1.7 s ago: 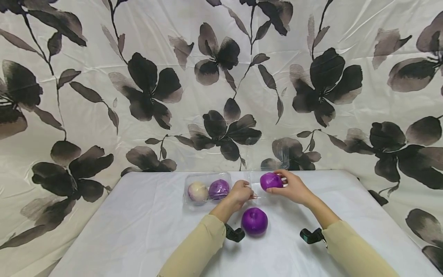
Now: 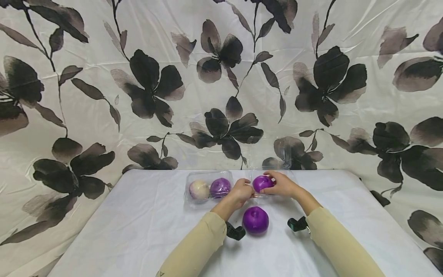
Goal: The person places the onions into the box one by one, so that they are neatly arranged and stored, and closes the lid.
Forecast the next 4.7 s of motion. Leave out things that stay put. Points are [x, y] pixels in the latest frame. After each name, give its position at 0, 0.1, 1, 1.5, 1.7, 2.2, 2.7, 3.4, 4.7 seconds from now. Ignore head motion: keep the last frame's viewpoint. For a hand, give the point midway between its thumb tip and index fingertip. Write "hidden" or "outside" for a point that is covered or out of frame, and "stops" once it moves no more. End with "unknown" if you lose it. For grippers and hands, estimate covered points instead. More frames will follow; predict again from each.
dark purple onion: [255, 220] [255, 220] [255, 220] [255, 220] [255, 220] [255, 220] [267, 208] [285, 180] [284, 182]
right hand: [255, 181] [256, 181] [269, 186] [259, 205] [251, 216] [246, 217] [257, 205] [275, 179] [273, 181]

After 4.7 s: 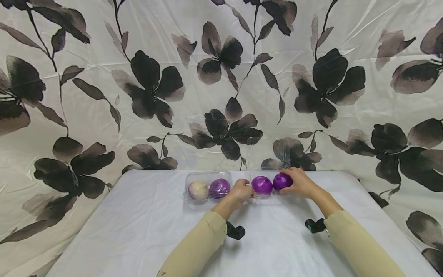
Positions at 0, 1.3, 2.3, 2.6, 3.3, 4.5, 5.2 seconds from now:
clear hinged plastic box lid: [269, 159] [269, 159] [269, 157] [269, 154] [274, 163] [274, 178] [273, 181]
right hand: [272, 181] [279, 164] [281, 156] [282, 155] [290, 161] [291, 178] [292, 185]

